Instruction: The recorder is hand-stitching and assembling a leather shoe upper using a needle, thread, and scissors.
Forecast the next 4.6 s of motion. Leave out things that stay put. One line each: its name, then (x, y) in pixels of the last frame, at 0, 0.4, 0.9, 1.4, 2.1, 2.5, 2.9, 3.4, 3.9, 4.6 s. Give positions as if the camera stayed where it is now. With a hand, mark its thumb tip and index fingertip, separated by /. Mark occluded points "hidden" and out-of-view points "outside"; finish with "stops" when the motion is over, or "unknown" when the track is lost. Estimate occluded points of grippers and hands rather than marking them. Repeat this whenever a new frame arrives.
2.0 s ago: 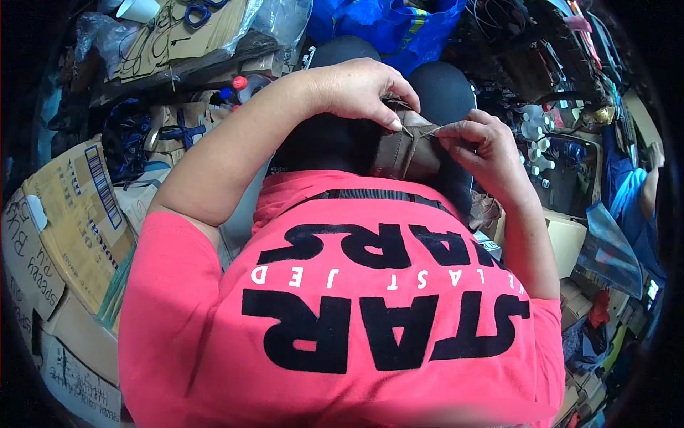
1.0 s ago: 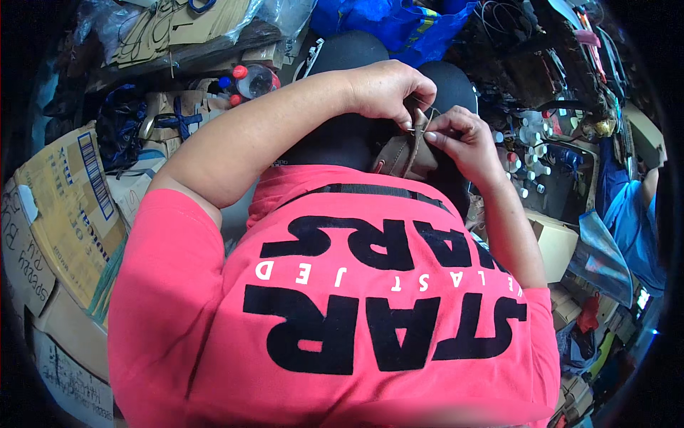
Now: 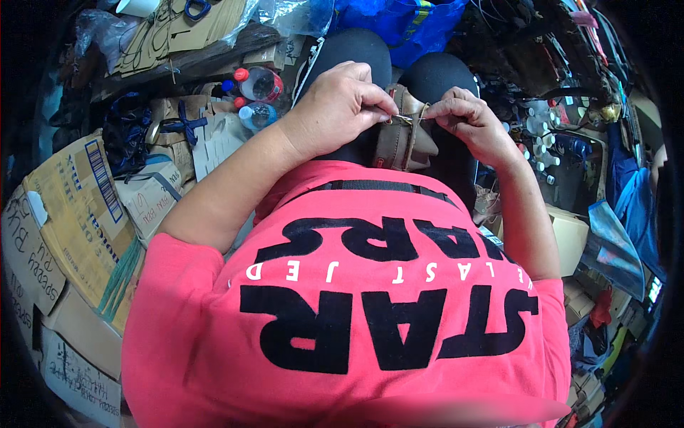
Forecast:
needles with tan thread: (405, 118) (409, 119) (407, 117) (407, 115) (412, 117) (411, 117) (414, 115) (447, 105) (425, 110) (416, 107)
left hand: (381, 117)/(395, 109) (390, 119)/(401, 116) (371, 115)/(391, 112) (377, 114)/(392, 106) (401, 122)/(400, 111) (374, 118)/(374, 111) (368, 117)/(377, 118) (422, 86)/(420, 92) (409, 66)/(411, 84) (406, 62)/(404, 79)
right hand: (441, 122)/(428, 116) (439, 125)/(427, 118) (432, 129)/(421, 117) (427, 128)/(423, 111) (417, 124)/(420, 118) (441, 123)/(445, 118) (442, 129)/(440, 124) (526, 78)/(514, 79) (442, 121)/(438, 110) (431, 110)/(434, 106)

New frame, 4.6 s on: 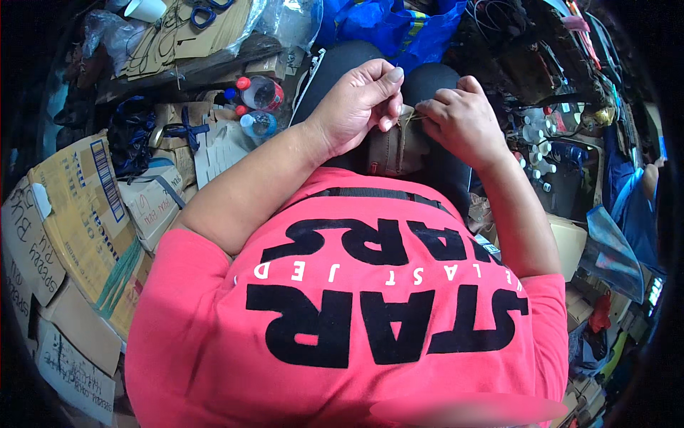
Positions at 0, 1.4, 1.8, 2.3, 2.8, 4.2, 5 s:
brown leather shoe upper: (398, 144) (393, 137) (392, 143) (395, 144) (401, 159) (389, 133) (387, 135)
needles with tan thread: (409, 116) (373, 94) (395, 114) (401, 127) hidden (372, 108) (372, 110)
left hand: (399, 72)/(397, 89) (380, 47)/(383, 40) (378, 112)/(389, 106) (387, 122)/(397, 115) (418, 132)/(416, 127) (347, 108)/(350, 101) (372, 101)/(370, 93)
right hand: (425, 118)/(427, 115) (412, 93)/(410, 54) (416, 143)/(416, 138) (422, 148)/(424, 146) (453, 135)/(452, 119) (406, 131)/(411, 123) (424, 150)/(418, 129)

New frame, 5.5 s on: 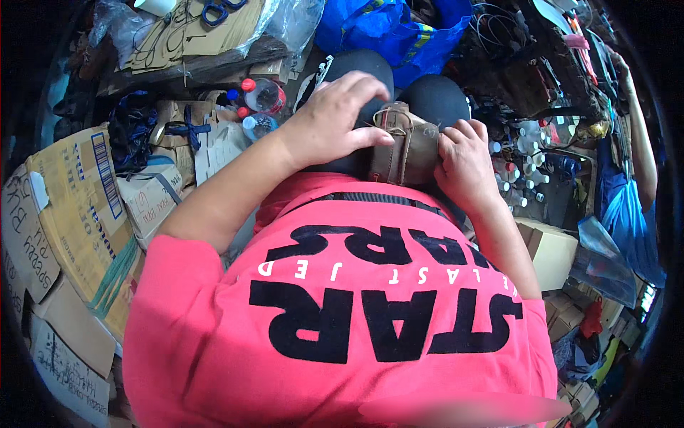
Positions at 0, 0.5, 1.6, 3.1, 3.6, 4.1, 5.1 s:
brown leather shoe upper: (404, 144) (414, 156) (397, 144) (397, 148) (396, 152) (401, 153) (410, 144)
needles with tan thread: (390, 121) (365, 133) (369, 112) (392, 125) (397, 130) (431, 133) (484, 141)
left hand: (389, 134)/(388, 104) (318, 120)/(311, 115) (344, 72)/(349, 80) (373, 116)/(378, 119) (387, 125)/(393, 124) (397, 142)/(399, 128) (410, 135)/(421, 130)
right hand: (441, 159)/(441, 146) (447, 192)/(454, 185) (512, 128)/(498, 123) (432, 164)/(438, 153) (422, 164)/(425, 144) (428, 154)/(427, 145) (536, 156)/(526, 150)

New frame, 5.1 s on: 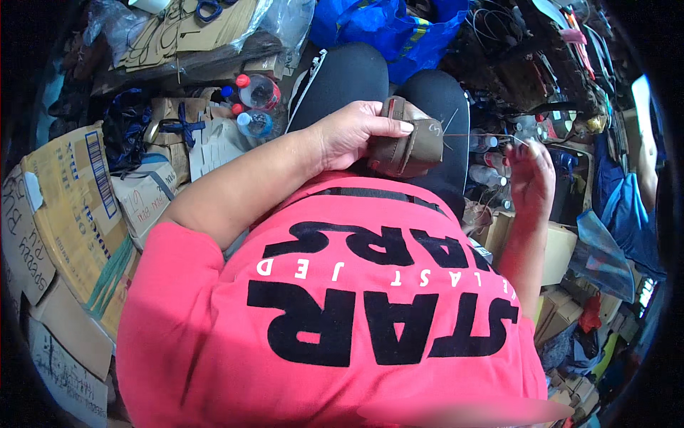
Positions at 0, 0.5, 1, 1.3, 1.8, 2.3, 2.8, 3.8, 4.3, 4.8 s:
needles with tan thread: (481, 135) (458, 138) (444, 157) (458, 168) (457, 132) (452, 126) (453, 100) (386, 38) (459, 91) (467, 101)
left hand: (406, 128)/(417, 123) (416, 127)/(430, 122) (447, 123)/(431, 105) (482, 141)/(474, 133) (496, 105)/(489, 98) (444, 126)/(438, 118) (447, 45)/(448, 56) outside (440, 82)/(450, 73) (453, 117)/(456, 109)
right hand: (534, 149)/(524, 144) (513, 112)/(505, 123) (503, 171)/(495, 142) (485, 192)/(474, 178) (490, 134)/(478, 122) (466, 134)/(468, 129) (467, 139)/(467, 134) (433, 45)/(412, 45) (485, 82)/(454, 75) (495, 98)/(481, 96)

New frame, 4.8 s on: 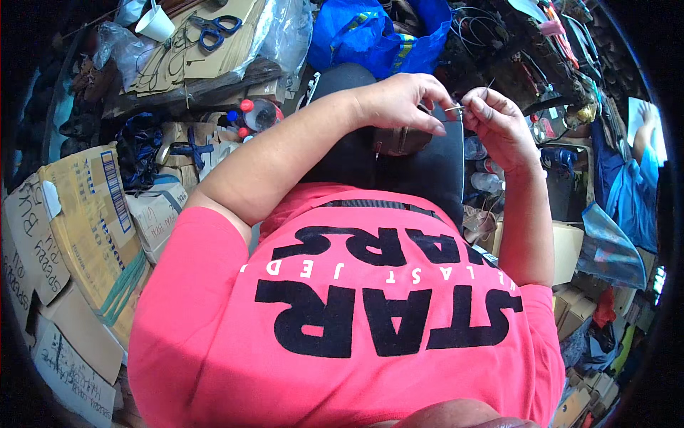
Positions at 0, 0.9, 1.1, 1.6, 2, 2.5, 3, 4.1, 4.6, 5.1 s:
brown leather shoe upper: (401, 137) (401, 137) (401, 137) (366, 101) (364, 114) (398, 119) stops
blue-handled scissors: (213, 29) (213, 29) (213, 29) (213, 29) (213, 29) (217, 24) (257, 20) (545, 126) (497, 166) (468, 144)
needles with tan thread: (455, 108) (448, 86) (437, 87) (355, 57) (350, 69) (437, 141) hidden (444, 139) (501, 88) (518, 98)
left hand: (440, 125)/(443, 117) (446, 58)/(453, 68) (414, 42)/(425, 51) outside (297, 22)/(302, 26) (244, 36)/(242, 25) (275, 30)/(280, 15) (414, 134)/(417, 101) (489, 82)/(477, 83) (501, 88)/(493, 88)
right hand: (476, 101)/(464, 101) (461, 86)/(462, 75) (470, 112)/(466, 102) (449, 76)/(441, 101) (413, 119)/(407, 138) (510, 123)/(493, 115) (451, 89)/(428, 85) (526, 132)/(515, 118) (478, 184)/(480, 177) (450, 163)/(461, 149)

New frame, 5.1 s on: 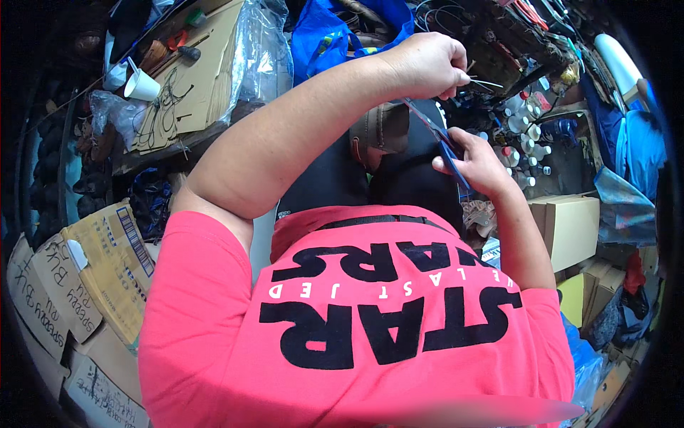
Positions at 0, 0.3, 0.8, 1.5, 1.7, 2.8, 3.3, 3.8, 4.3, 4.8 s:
brown leather shoe upper: (379, 133) (379, 133) (379, 133) (379, 133) (379, 133) (520, 120) (509, 208) (497, 223) (474, 215) (483, 219)
blue-handled scissors: (444, 144) (445, 140) (479, 132) (425, 67) (334, 71) hidden (182, 99) stops
needles with tan thread: (483, 82) (487, 73) (239, 8) hidden hidden hidden hidden hidden hidden hidden
left hand: (465, 77)/(458, 79) (474, 69)/(466, 70) (235, 12)/(230, 15) (376, 110)/(365, 60) (389, 90)/(380, 62) (247, 61)/(242, 51) (300, 84)/(293, 91) (284, 93)/(280, 99) (280, 98)/(274, 102) (327, 88)/(321, 88)
right hand: (434, 166)/(446, 148) (440, 161)/(456, 154) (480, 148)/(481, 153) (433, 113)/(428, 97) (375, 112)/(365, 94) (525, 128)/(525, 109) (479, 229)/(488, 227) (472, 239)/(477, 240) (448, 245)/(452, 239) (451, 247)/(461, 241)

